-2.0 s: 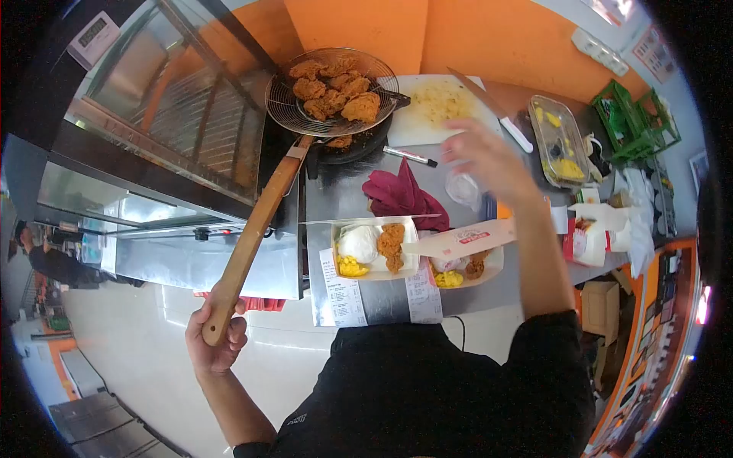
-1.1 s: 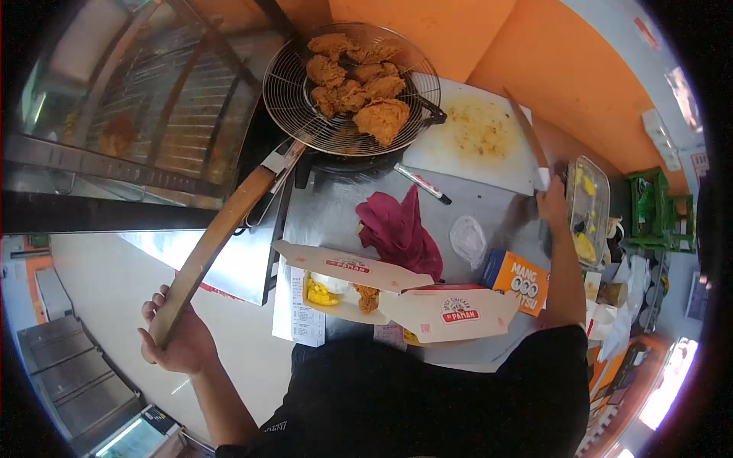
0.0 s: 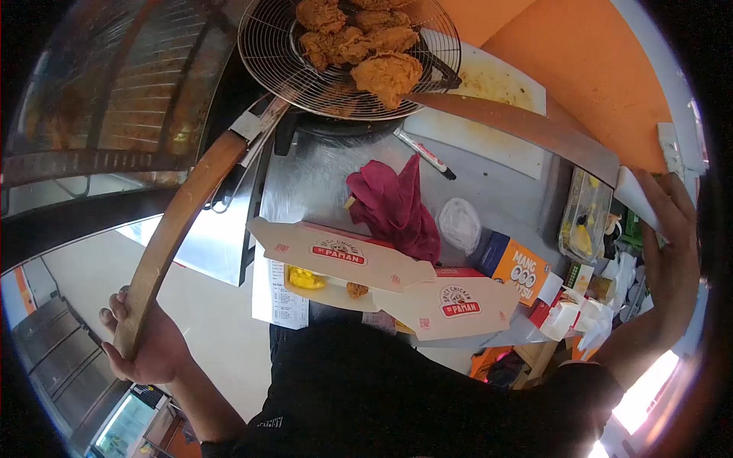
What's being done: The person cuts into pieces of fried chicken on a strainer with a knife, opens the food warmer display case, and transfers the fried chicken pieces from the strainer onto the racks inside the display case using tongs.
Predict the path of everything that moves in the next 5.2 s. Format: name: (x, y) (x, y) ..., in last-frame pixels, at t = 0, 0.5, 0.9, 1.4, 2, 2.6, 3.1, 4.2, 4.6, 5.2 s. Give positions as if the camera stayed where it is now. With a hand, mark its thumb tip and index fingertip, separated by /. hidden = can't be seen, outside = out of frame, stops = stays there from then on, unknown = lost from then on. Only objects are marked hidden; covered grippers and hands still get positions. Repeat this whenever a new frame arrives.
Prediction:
wire strainer with wooden handle: (286, 94) (288, 96) (293, 97) (298, 98) (301, 98) stops
white-handled knife: (564, 140) (570, 140) (561, 153) (541, 185) (533, 218) (535, 233) (531, 224) (532, 219) (526, 218) (540, 212)
left hand: (110, 350)/(108, 316) (108, 348)/(107, 314) (109, 350)/(109, 320) (110, 343)/(110, 316) (107, 337)/(107, 312) stops
right hand: (656, 230)/(646, 174) (664, 228)/(651, 173) (637, 236)/(631, 173) (612, 264)/(614, 211) (618, 311)/(618, 251) (624, 306)/(617, 279) (596, 330)/(592, 281) (613, 292)/(605, 268) (589, 345)/(592, 298) (604, 337)/(618, 297)

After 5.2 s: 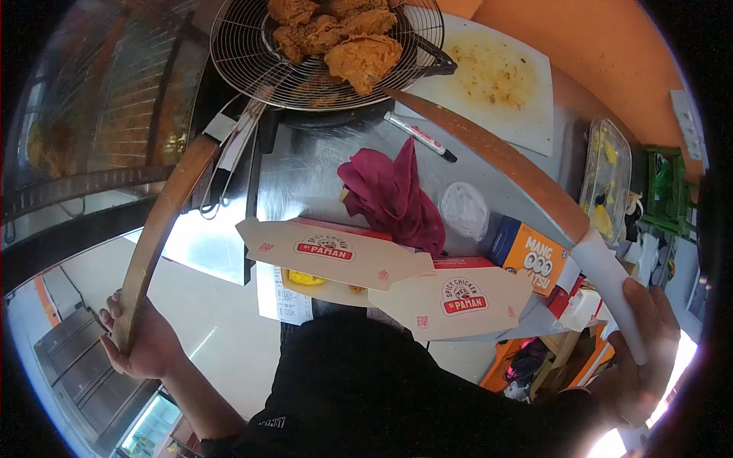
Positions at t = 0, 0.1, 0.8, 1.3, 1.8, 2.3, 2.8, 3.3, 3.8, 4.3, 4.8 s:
white-handled knife: (545, 192) (551, 195) (556, 179) (546, 186) (540, 197) (544, 194) (552, 173) (541, 174) (549, 161) (558, 164) (574, 154)
left hand: (106, 338)/(108, 317) (106, 337)/(107, 316) (106, 336)/(108, 313) (237, 386)/(249, 364) (320, 190)/(333, 152) (368, 128)/(375, 79) (368, 137)/(368, 83) (371, 142)/(368, 82) (370, 147)/(364, 83) (360, 141)/(359, 87) (364, 148)/(363, 85)
right hand: (621, 342)/(639, 295) (627, 342)/(648, 296) (637, 308)/(654, 268) (662, 290)/(658, 267) (631, 343)/(645, 281) (667, 311)/(664, 265) (670, 272)/(654, 241) (647, 308)/(657, 267) (662, 269)/(658, 228) (676, 288)/(685, 246) (697, 227)/(687, 211)

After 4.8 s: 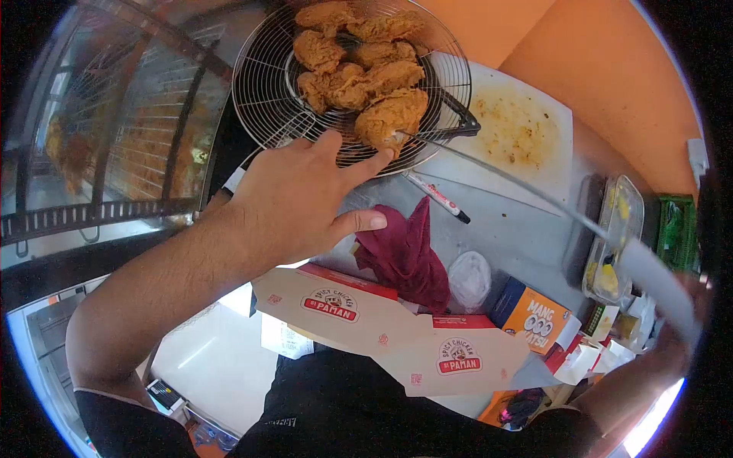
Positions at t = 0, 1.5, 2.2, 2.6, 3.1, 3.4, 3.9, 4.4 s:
wire strainer with wooden handle: (293, 131) (293, 131) (293, 131) (293, 131) (293, 131) (293, 131) (290, 146) (279, 145)
white-handled knife: (586, 222) (475, 25) (629, 153) (582, 135) (557, 169) (559, 171) (634, 87) hidden
left hand: (377, 225)/(383, 155) (204, 300)/(172, 238) (138, 316)/(112, 270) (115, 355)/(92, 319) (114, 366)/(91, 335) (112, 367)/(92, 338) (123, 369)/(122, 342) (144, 372)/(137, 346)

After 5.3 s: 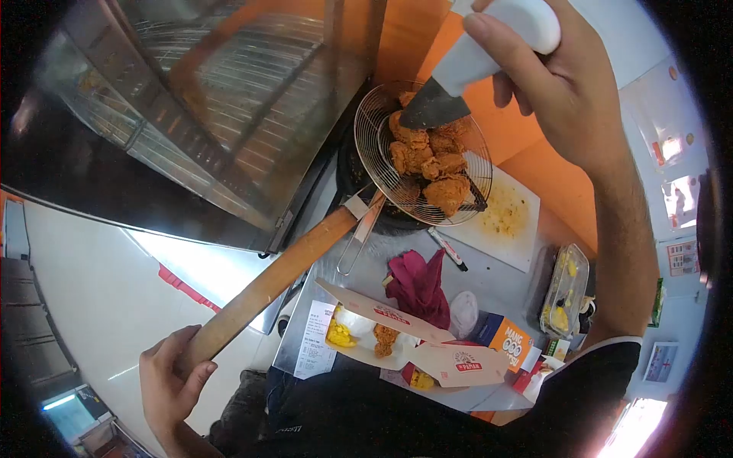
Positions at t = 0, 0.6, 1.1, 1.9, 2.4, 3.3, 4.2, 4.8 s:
white-handled knife: (454, 78) (436, 59) (417, 56) (538, 55) (660, 263) (674, 254) hidden hidden
left hand: (221, 366)/(193, 333) (221, 368)/(193, 331) (221, 367)/(193, 330) (216, 370)/(189, 328) (226, 393)/(200, 348) (387, 133)/(387, 129) outside (144, 364)/(143, 360)
right hand: (472, 21)/(490, 20) outside outside (604, 47)/(603, 22) (665, 261)/(679, 254) (618, 215)/(645, 203) (652, 233)/(674, 226) unknown

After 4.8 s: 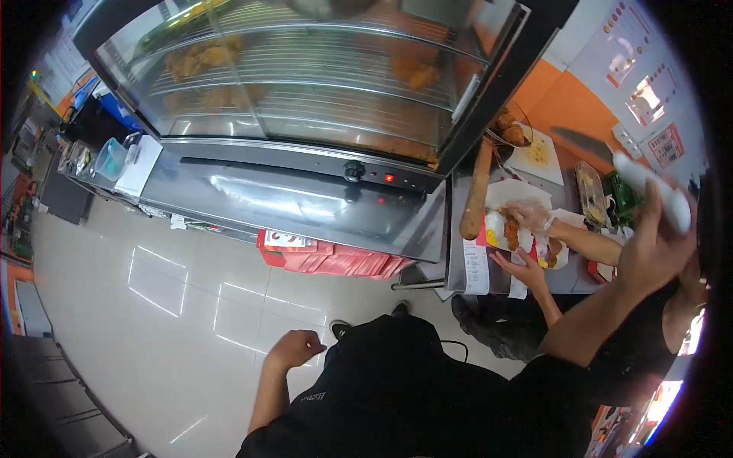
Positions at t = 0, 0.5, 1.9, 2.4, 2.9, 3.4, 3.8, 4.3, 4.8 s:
wire strainer with wooden handle: (488, 144) (488, 144) (499, 129) (511, 118) (520, 109) (523, 100) (525, 97) (525, 90) (525, 90)
white-handled knife: (619, 160) (613, 226) hidden (538, 171) (528, 180) stops
black tongs: (524, 137) (524, 137) (524, 137) (524, 137) (524, 137) (538, 131) (560, 112) (572, 104) (555, 107)
sliding glass door with handle: (361, 92) (361, 92) (361, 92) (361, 92) (361, 92) (361, 92) (361, 92) (361, 92) (398, 65)
left hand: (326, 346)/(316, 348) (300, 270)/(296, 270) (480, 191)/(480, 209) (506, 164)/(507, 170) (506, 156)/(507, 159) (503, 156)/(502, 160) (503, 153)/(503, 158) (466, 136)/(480, 108) (447, 121)/(465, 108)
right hand: (653, 183)/(675, 179) (669, 272)/(670, 256) (548, 145)/(552, 145) (519, 177)/(524, 176) (519, 150)/(523, 143) (555, 137)/(553, 134) (586, 114)/(584, 105) (579, 106)/(597, 103) (567, 134)/(577, 128)

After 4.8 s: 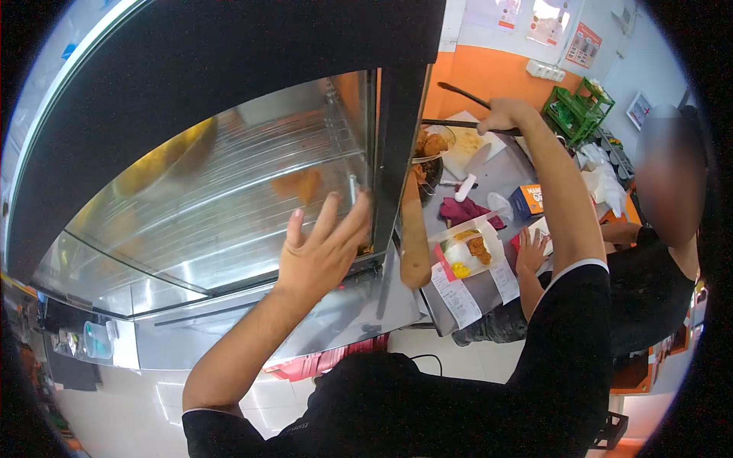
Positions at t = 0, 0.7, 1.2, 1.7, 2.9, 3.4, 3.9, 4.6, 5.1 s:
wire strainer with wooden handle: (413, 177) (413, 177) (413, 177) (426, 166) (403, 200) (404, 201) (386, 236) (394, 283) hidden
black tongs: (464, 110) (452, 121) (436, 123) (440, 120) (444, 136) (462, 140) (511, 245) (308, 310) (258, 231)
sliding glass door with handle: (275, 189) (164, 240) (155, 245) stops
large fried chicken piece: (435, 145) (435, 145) (435, 145) (435, 145) hidden (438, 136) (456, 189) (267, 233) (241, 199)
left hand: (349, 236)/(360, 213) (249, 275)/(240, 255) (423, 244)/(453, 258) (479, 215)/(483, 209) (434, 257)/(441, 246) (428, 252)/(438, 246) (424, 267)/(444, 269) (420, 281)/(435, 284) (416, 291)/(433, 285)
right hand: (489, 135)/(496, 116) (466, 107)/(465, 100) (458, 126)/(456, 120) (460, 134)/(459, 125) (460, 143)/(456, 137) (500, 159)/(484, 139) (584, 309)/(564, 258) (426, 379)/(365, 333) (314, 250)/(269, 198)

